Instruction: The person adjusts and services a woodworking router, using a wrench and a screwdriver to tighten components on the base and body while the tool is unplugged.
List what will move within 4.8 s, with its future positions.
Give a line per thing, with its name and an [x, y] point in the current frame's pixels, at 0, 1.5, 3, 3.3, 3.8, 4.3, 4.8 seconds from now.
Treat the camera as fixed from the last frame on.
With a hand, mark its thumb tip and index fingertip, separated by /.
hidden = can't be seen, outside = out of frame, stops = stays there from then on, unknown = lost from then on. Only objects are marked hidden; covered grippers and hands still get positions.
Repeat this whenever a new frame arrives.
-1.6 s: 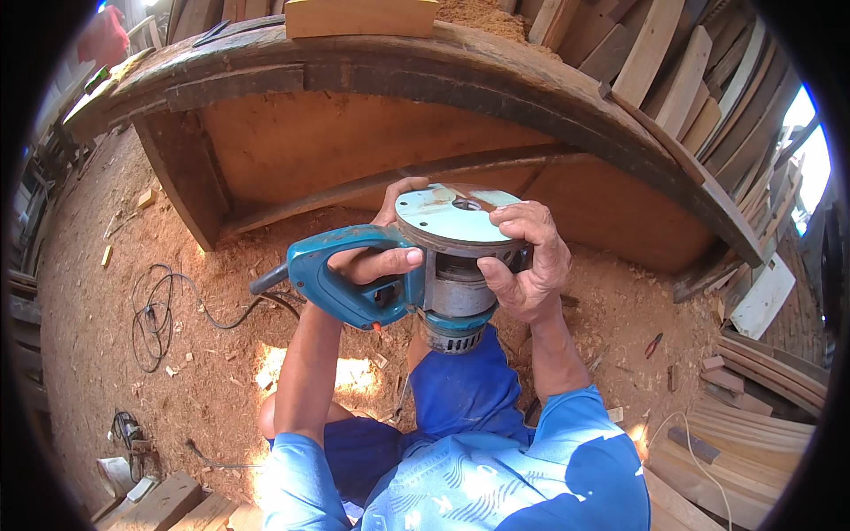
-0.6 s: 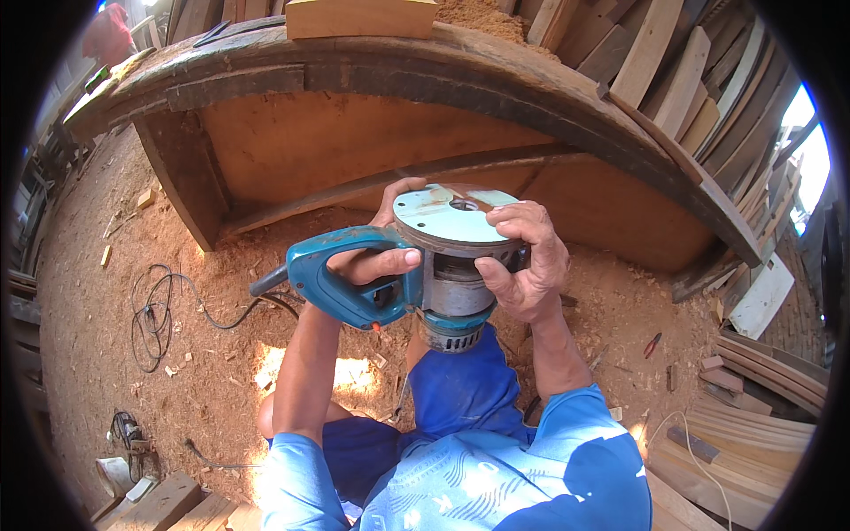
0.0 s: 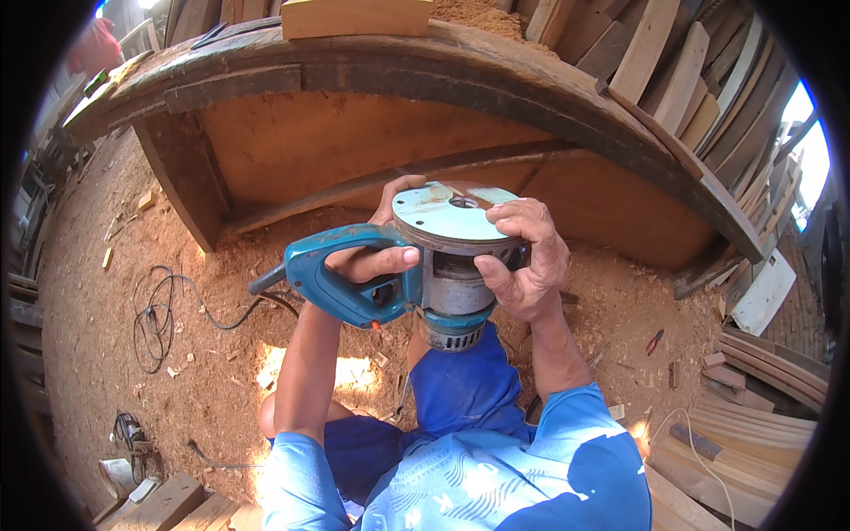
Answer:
left hand: [413, 257]/[420, 180] [416, 259]/[417, 178] [404, 256]/[413, 181] [404, 260]/[414, 183] [400, 252]/[409, 177] [392, 257]/[407, 180] [391, 252]/[405, 181]
right hand: [474, 261]/[503, 226] [474, 262]/[501, 227] [543, 77]/[547, 123] [497, 116]/[518, 159] [552, 166]/[540, 175] [481, 329]/[458, 264] [485, 319]/[453, 262]

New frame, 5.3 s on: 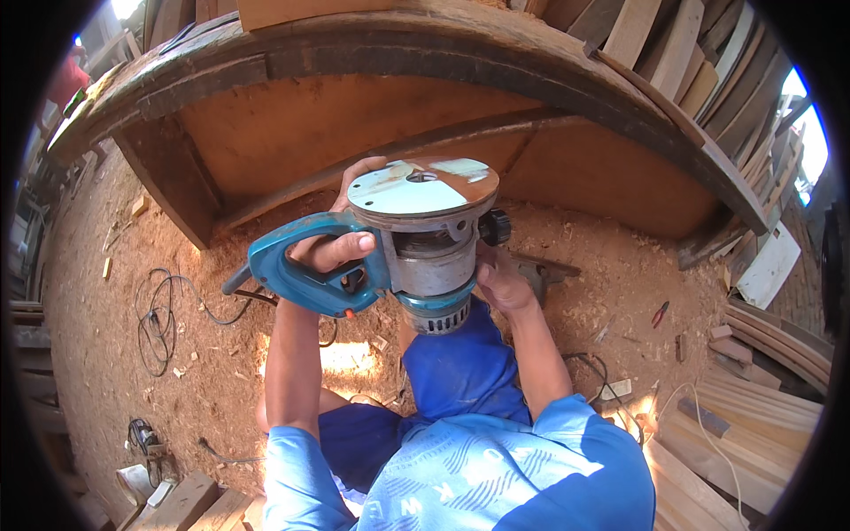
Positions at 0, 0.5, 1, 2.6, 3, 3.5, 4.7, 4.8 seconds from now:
right hand: [486, 280]/[449, 237] [437, 328]/[466, 245] [480, 308]/[457, 245] [504, 248]/[487, 222] [615, 18]/[629, 79] [575, 17]/[604, 70] [486, 280]/[440, 237] [499, 269]/[441, 245]

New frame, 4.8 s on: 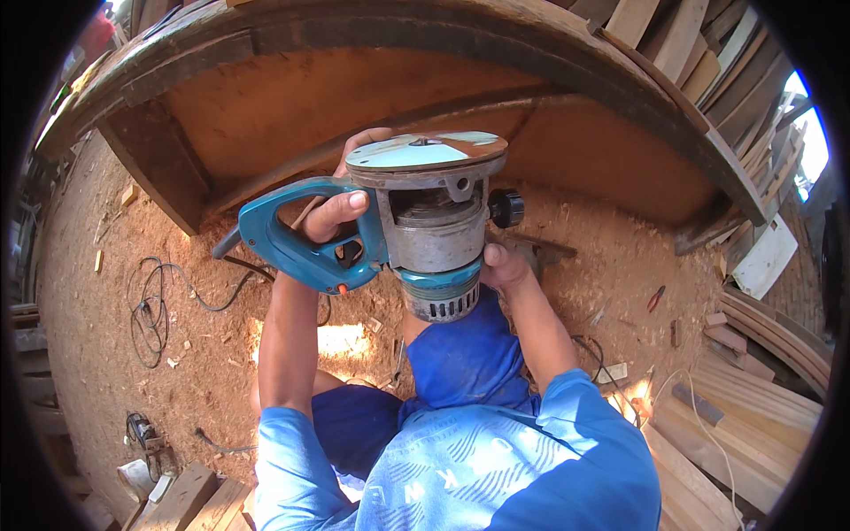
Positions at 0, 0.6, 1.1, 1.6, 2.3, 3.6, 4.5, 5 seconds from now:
left hand: [358, 195]/[389, 134] [365, 212]/[386, 139] [357, 206]/[381, 137] [359, 201]/[383, 139] [359, 201]/[379, 142] [363, 193]/[382, 141] [369, 214]/[386, 142] [368, 227]/[377, 140]
right hand: [494, 250]/[433, 226] [459, 297]/[458, 210] [457, 297]/[447, 209] [485, 188]/[508, 129] [450, 204]/[456, 149] [433, 197]/[429, 151] [454, 309]/[429, 241] [458, 315]/[445, 239]

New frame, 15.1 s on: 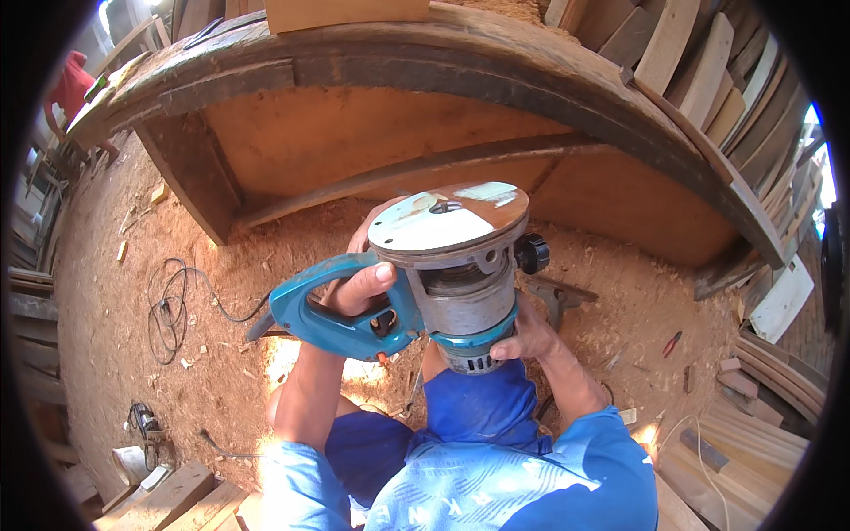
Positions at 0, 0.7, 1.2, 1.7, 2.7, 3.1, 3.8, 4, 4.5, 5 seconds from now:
left hand: [387, 272]/[413, 205] [384, 273]/[405, 203] [381, 273]/[408, 202] [379, 272]/[408, 201] [383, 268]/[408, 202] [415, 267]/[416, 198] [398, 257]/[414, 202] [395, 260]/[416, 201] [390, 257]/[415, 201] [381, 227]/[417, 194]
right hand: [495, 354]/[467, 287] [489, 354]/[466, 288] [505, 337]/[478, 275] [548, 248]/[520, 228] [539, 251]/[514, 234] [535, 252]/[521, 219] [520, 268]/[515, 231] [518, 261]/[511, 237] [521, 275]/[516, 229] [510, 254]/[504, 228]

